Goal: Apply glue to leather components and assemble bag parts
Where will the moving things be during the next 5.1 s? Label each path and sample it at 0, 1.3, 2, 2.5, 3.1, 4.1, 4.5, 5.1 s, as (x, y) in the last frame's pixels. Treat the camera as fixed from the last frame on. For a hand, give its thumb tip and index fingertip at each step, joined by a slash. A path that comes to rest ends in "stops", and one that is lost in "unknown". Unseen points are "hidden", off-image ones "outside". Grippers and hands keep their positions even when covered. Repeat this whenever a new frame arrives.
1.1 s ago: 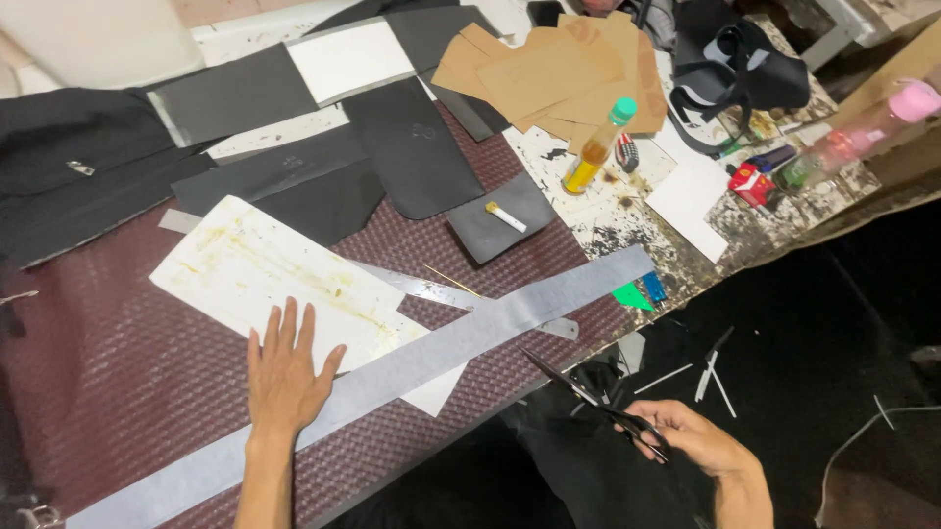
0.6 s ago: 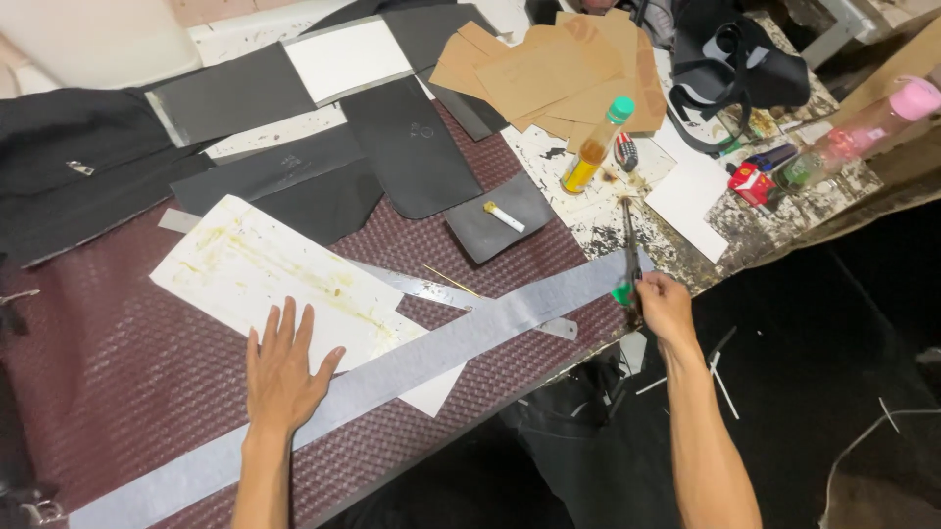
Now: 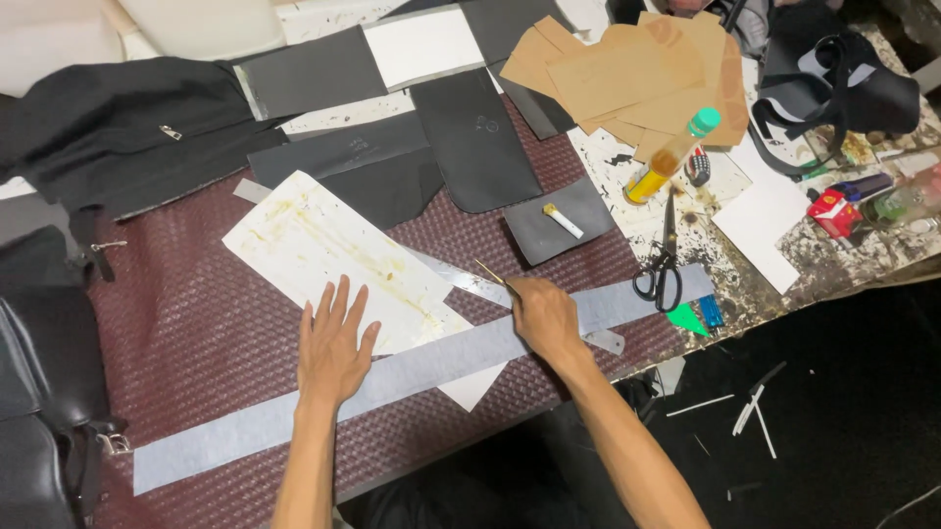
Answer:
glue-stained white board: (357, 279) (245, 264) stops
long grey fabric strip: (426, 367) (426, 367) (423, 370) (422, 376) (419, 380) (336, 379) (327, 381) (322, 394)
thin wooden stick: (497, 278) (506, 333) (608, 301) hidden hidden (595, 279) (619, 260) (622, 268)
left hand: (376, 323)/(365, 290) (269, 292)/(225, 273) (427, 381)/(431, 355) (418, 387)/(420, 364) (413, 390)/(419, 364) (288, 395)/(265, 367) (291, 388)/(271, 364) (287, 408)/(270, 394)
right hand: (519, 300)/(509, 289) (529, 347)/(512, 328) (605, 308)/(616, 305) (666, 310)/(666, 285) (653, 288)/(668, 286) (612, 293)/(604, 282) (608, 290)/(614, 270) (501, 358)/(505, 333)

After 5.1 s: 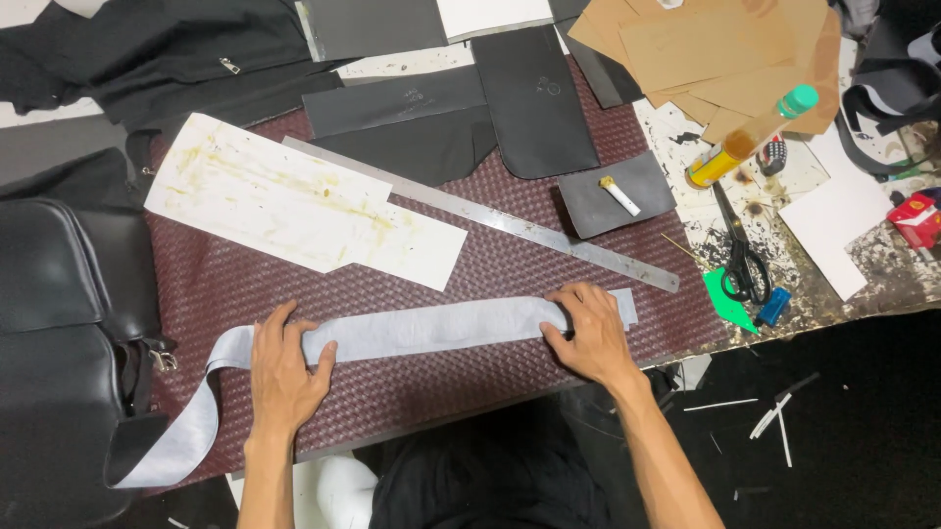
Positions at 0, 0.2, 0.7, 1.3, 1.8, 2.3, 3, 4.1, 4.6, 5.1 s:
glue-stained white board: (301, 206) (301, 206) (306, 208) (396, 268) (438, 292) stops
long grey fabric strip: (368, 334) (366, 346) (376, 345) (351, 363) (357, 373) (363, 369) (367, 375) (366, 378) (387, 361) (377, 327)
left hand: (330, 344)/(314, 329) (326, 355)/(312, 336) (366, 358)/(373, 322) (411, 372)/(419, 350) (404, 385)/(410, 368) (411, 371)/(405, 374) (345, 323)/(288, 292) (325, 336)/(306, 312) (402, 350)/(390, 346) (335, 330)/(307, 326)
right hand: (542, 323)/(549, 299) (528, 307)/(539, 298) (431, 274)/(461, 236) (549, 268)/(535, 249) (572, 287)/(570, 259) (463, 382)/(457, 348) (448, 386)/(451, 355) (453, 372)/(463, 365) (483, 361)/(492, 357) (566, 301)/(567, 288)

